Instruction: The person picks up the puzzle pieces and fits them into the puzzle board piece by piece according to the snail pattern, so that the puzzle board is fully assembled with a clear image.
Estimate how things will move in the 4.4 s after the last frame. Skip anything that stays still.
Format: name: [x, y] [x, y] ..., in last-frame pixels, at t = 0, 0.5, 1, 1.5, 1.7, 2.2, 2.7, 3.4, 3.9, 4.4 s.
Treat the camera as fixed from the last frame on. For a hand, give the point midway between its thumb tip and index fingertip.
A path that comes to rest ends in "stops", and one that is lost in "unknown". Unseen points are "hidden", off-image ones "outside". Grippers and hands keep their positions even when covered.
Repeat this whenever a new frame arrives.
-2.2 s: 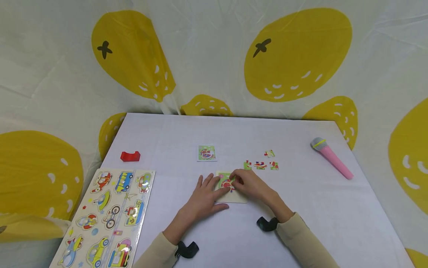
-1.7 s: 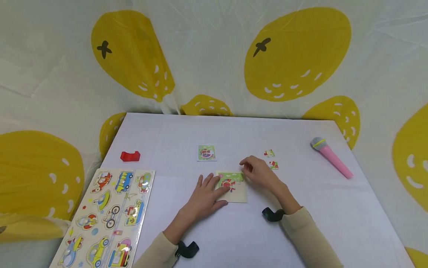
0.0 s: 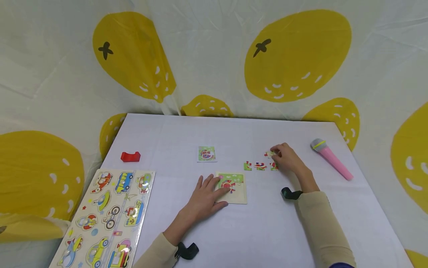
pale green and white puzzle piece with red marks: [270, 154] [270, 153] [265, 156] [254, 166] [251, 170] [241, 182] [239, 184] stops
right hand: [277, 154] [280, 152] [275, 154] [264, 165] [259, 170] [249, 181] [246, 185] [242, 187] [242, 186] [251, 170]

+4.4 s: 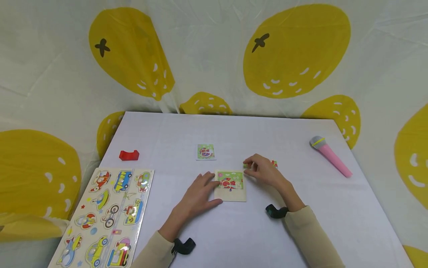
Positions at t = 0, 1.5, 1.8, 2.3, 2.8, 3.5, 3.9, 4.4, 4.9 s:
mostly green corner puzzle piece: [247, 165] [248, 164] [247, 164] [238, 172] [228, 185] [222, 192] stops
right hand: [250, 169] [253, 161] [253, 160] [245, 169] [233, 182] [226, 189] stops

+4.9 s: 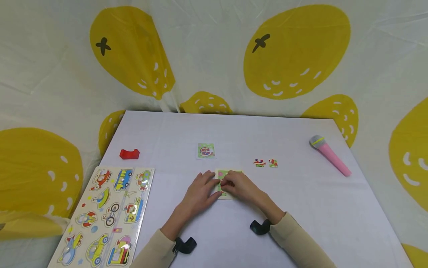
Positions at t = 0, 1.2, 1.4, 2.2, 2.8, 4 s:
right hand: [226, 189] [248, 168] [253, 165] [264, 164] stops

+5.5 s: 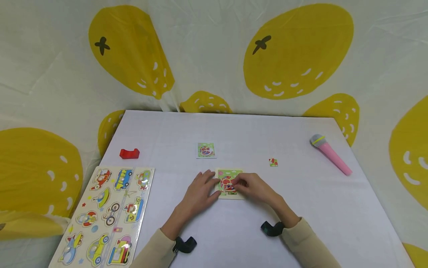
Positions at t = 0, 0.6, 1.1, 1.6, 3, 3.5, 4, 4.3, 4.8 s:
left hand: [223, 187] [229, 194] [229, 196] stops
right hand: [238, 188] [237, 189] [237, 189] [238, 188] [270, 162] [277, 161] stops

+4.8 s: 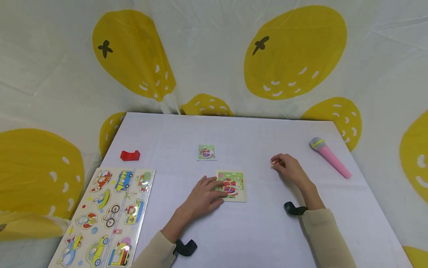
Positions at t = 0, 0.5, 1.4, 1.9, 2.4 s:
green and red corner puzzle piece: [275, 162] [269, 165] [250, 180] [242, 190] [240, 192]
right hand: [279, 164] [276, 163] [256, 177] [247, 188] [244, 192]

